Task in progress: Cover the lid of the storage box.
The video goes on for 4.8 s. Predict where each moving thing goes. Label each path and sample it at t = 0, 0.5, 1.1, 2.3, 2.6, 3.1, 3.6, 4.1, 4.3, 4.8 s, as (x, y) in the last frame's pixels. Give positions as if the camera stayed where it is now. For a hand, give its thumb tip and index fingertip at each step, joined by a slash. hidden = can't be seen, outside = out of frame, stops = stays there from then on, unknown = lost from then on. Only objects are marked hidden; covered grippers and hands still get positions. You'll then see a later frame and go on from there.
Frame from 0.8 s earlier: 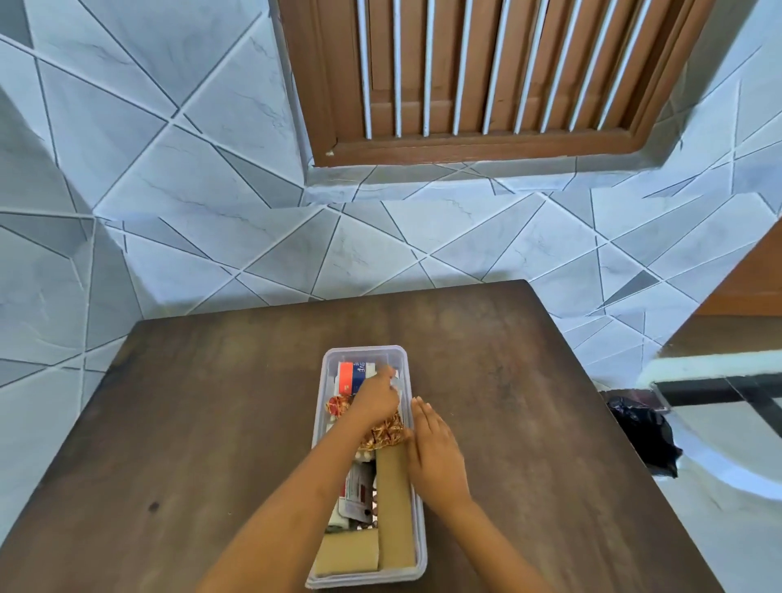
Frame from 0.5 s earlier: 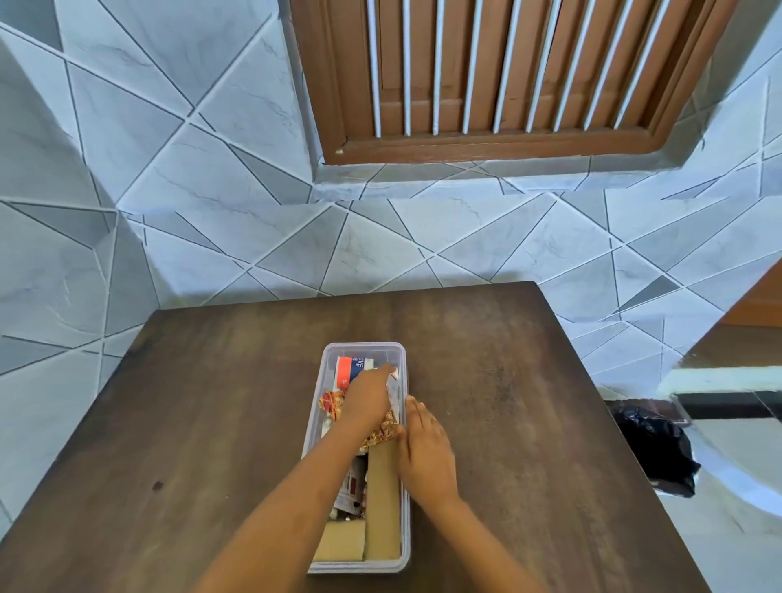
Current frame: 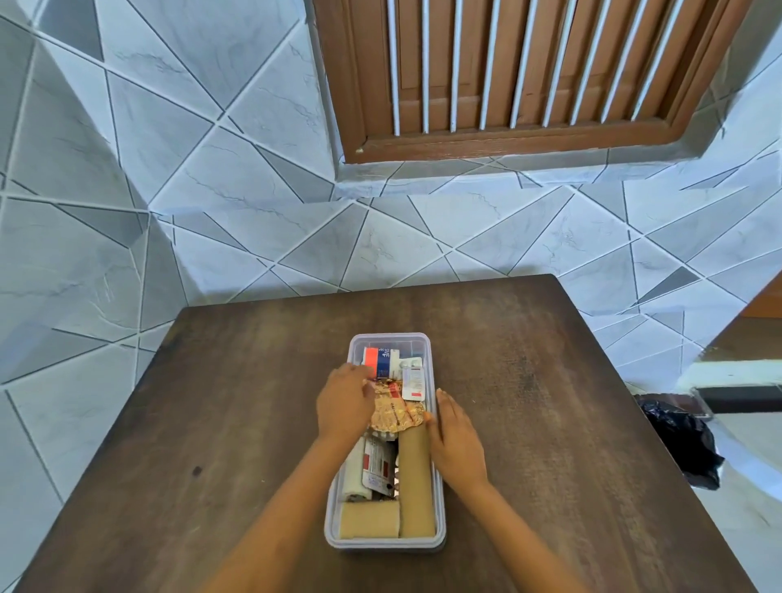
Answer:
clear plastic storage box: (387, 438) (366, 438) (239, 453) (384, 441) (384, 449) stops
dark grey box lid: hidden (397, 533) (397, 533) (397, 533) (474, 447) (434, 426) (391, 434) stops
small white medicine packet: (413, 379) (389, 382) (274, 389) (406, 384) (409, 385) (409, 385) hidden hidden hidden hidden
left hand: (366, 379)/(371, 362) (328, 421)/(329, 415) (217, 433)/(214, 416) (351, 426)/(350, 401) (354, 427)/(356, 402) (378, 375)/(384, 373) (357, 391)/(358, 384) (345, 410)/(344, 411) (347, 415)/(347, 421) (349, 415)/(346, 422)
right hand: (426, 411)/(438, 387) (408, 423)/(404, 409) (285, 436)/(291, 402) (466, 455)/(506, 420) (475, 448)/(523, 428) (429, 393)/(439, 402) (422, 420)/(439, 395) (428, 428)/(423, 433) (428, 430)/(425, 432) (429, 430)/(433, 439)

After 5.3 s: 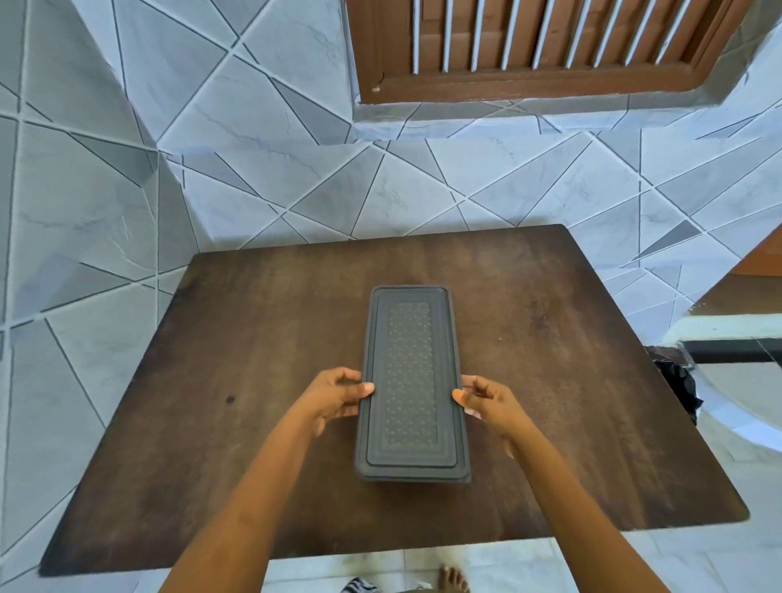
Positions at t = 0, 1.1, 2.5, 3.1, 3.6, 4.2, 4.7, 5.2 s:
clear plastic storage box: (412, 389) (406, 367) (402, 345) (405, 337) stops
dark grey box lid: (412, 379) (408, 355) (402, 332) (405, 328) (406, 329) (406, 337) (405, 337) (405, 328)
left hand: (372, 388)/(367, 381) (370, 441)/(367, 398) (379, 403)/(366, 421) (371, 350)/(365, 373) (371, 317)/(368, 319) (375, 247)/(378, 258) (373, 250)/(371, 263) (385, 343)/(376, 333)
right hand: (454, 394)/(450, 381) (452, 432)/(464, 421) (442, 393)/(443, 421) (449, 359)/(456, 384) (441, 312)/(441, 315) (432, 244)/(440, 260) (432, 247)/(440, 259) (432, 340)/(435, 318)

